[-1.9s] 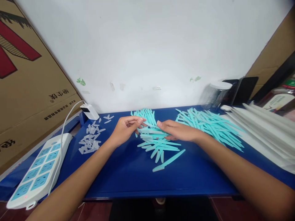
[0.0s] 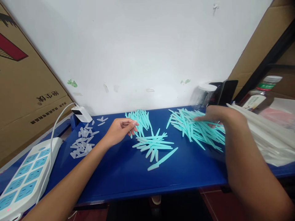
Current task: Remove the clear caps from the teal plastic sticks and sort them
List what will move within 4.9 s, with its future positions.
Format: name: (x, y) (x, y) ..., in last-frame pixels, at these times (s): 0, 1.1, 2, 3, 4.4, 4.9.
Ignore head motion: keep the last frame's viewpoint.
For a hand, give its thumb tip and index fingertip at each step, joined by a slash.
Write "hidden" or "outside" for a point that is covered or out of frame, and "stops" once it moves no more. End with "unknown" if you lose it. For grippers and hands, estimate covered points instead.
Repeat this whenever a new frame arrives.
small bunch of teal sticks: (154, 144) (153, 146) (145, 137) (144, 141) (190, 113) hidden
left hand: (138, 123)/(138, 128) (138, 123)/(137, 129) (134, 118)/(140, 126) (142, 126)/(148, 130) (139, 127)/(141, 127) (138, 126)/(140, 126)
right hand: (194, 120)/(208, 122) (165, 167)/(150, 140) (155, 145)/(158, 144) (140, 150)/(137, 148) (181, 105)/(188, 106) (180, 106)/(182, 103)

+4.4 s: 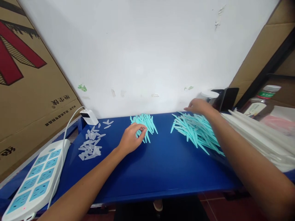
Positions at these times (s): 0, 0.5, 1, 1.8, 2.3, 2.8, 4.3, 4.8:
large bunch of teal sticks: (145, 122) (145, 122) (145, 122) (148, 126) (155, 126) (152, 119) (155, 115) (156, 115)
teal plastic stick: hidden hidden hidden hidden hidden (137, 129) (146, 129) hidden
left hand: (146, 130)/(148, 131) (145, 130)/(146, 130) (124, 121)/(123, 120) (119, 122)/(115, 122) (129, 119)/(127, 117) (126, 114)/(133, 114) (150, 130)/(145, 136) (131, 127)/(133, 128)
right hand: (185, 110)/(192, 111) (184, 111)/(186, 108) unknown

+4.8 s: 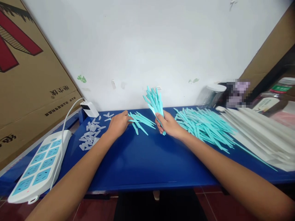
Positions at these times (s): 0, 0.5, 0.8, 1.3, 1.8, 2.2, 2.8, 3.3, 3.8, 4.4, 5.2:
large bunch of teal sticks: (156, 107) (152, 109) (141, 112) (149, 123) (152, 116) (157, 115) (156, 114) (159, 112) (160, 113) (165, 107) (165, 107)
teal plastic stick: (132, 121) (127, 119) (128, 119) (130, 119) (132, 120) (134, 118) (143, 118) (148, 116) (149, 114) (155, 111) (155, 110)
clear plastic cap: hidden hidden hidden hidden hidden hidden hidden (107, 117) (138, 143) hidden hidden
left hand: (131, 120)/(132, 121) (138, 111)/(141, 114) (153, 122)/(152, 118) (153, 127)/(152, 127) (137, 116)/(142, 113) (138, 113)/(140, 113) (143, 116)/(147, 114) (108, 121)/(106, 120) (128, 116)/(126, 119) (165, 153)/(161, 152) (164, 217)/(165, 216)
right hand: (155, 113)/(159, 119) (151, 116)/(154, 122) (143, 129)/(143, 130) (144, 133)/(142, 132) (147, 121)/(151, 121) (151, 116)/(155, 126) (147, 122)/(148, 119) (152, 121)/(155, 120) (152, 122)/(157, 123) (156, 114)/(159, 114) (157, 114)/(160, 114)

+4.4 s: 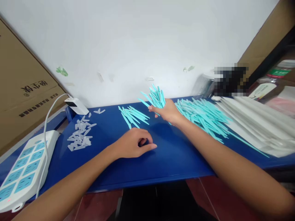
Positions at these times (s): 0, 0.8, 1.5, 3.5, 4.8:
large bunch of teal sticks: (157, 99) (158, 99) (156, 100) hidden (150, 123)
left hand: (158, 148)/(154, 147) (161, 205)/(162, 204) (127, 106)/(129, 106) (112, 108)/(110, 110) (116, 108)/(116, 108)

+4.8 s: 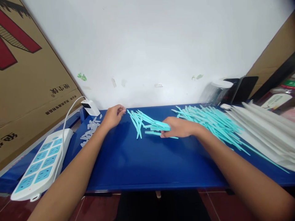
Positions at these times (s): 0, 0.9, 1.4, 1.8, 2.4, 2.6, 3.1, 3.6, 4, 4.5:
large bunch of teal sticks: (159, 126) (170, 105) (169, 106) (167, 108) (180, 109) (180, 110) (165, 110) (162, 111) (163, 111) (160, 114)
teal plastic stick: (159, 134) (156, 114) (156, 116) (159, 119) hidden hidden hidden hidden hidden hidden
teal plastic stick: hidden hidden hidden hidden hidden hidden (158, 115) (156, 117) (155, 116) (154, 121)
clear plastic cap: (124, 110) (141, 112) (144, 114) (148, 116) hidden hidden hidden hidden hidden hidden
clear plastic cap: hidden hidden hidden hidden hidden hidden hidden (135, 112) (145, 115) (151, 121)
left hand: (127, 111)/(126, 111) (140, 114)/(140, 111) (143, 115)/(143, 114) (144, 117)/(147, 114) (107, 116)/(111, 111) (109, 116)/(113, 114) (114, 116)/(116, 115) (138, 112)/(137, 110) (144, 115)/(142, 114) (149, 122)/(148, 121)
right hand: (162, 137)/(167, 136) (161, 114)/(165, 114) (160, 117)/(165, 116) (160, 118)/(161, 118) (180, 114)/(184, 112) (179, 116)/(184, 114) (159, 117)/(165, 120) (158, 117)/(163, 123) (159, 118)/(161, 121) (155, 122)/(155, 122)

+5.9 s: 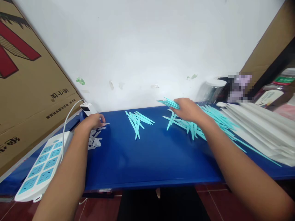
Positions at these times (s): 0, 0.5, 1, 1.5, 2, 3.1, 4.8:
large bunch of teal sticks: (171, 104) (160, 109) (159, 110) (157, 113) (157, 113) (159, 111) (168, 103)
clear plastic cap: (106, 124) (115, 122) (125, 119) (137, 115) (143, 116) (147, 115) hidden
left hand: (105, 126)/(104, 124) (118, 123)/(115, 122) (120, 122)/(119, 121) (138, 115)/(138, 116) (141, 119)/(140, 116) (144, 120)/(142, 119) (108, 131)/(103, 127)
right hand: (170, 109)/(176, 110) (156, 114)/(158, 118) (154, 116)/(159, 119) (150, 119)/(159, 122) (151, 120)/(158, 123) (153, 118)/(159, 119) (166, 106)/(170, 110)

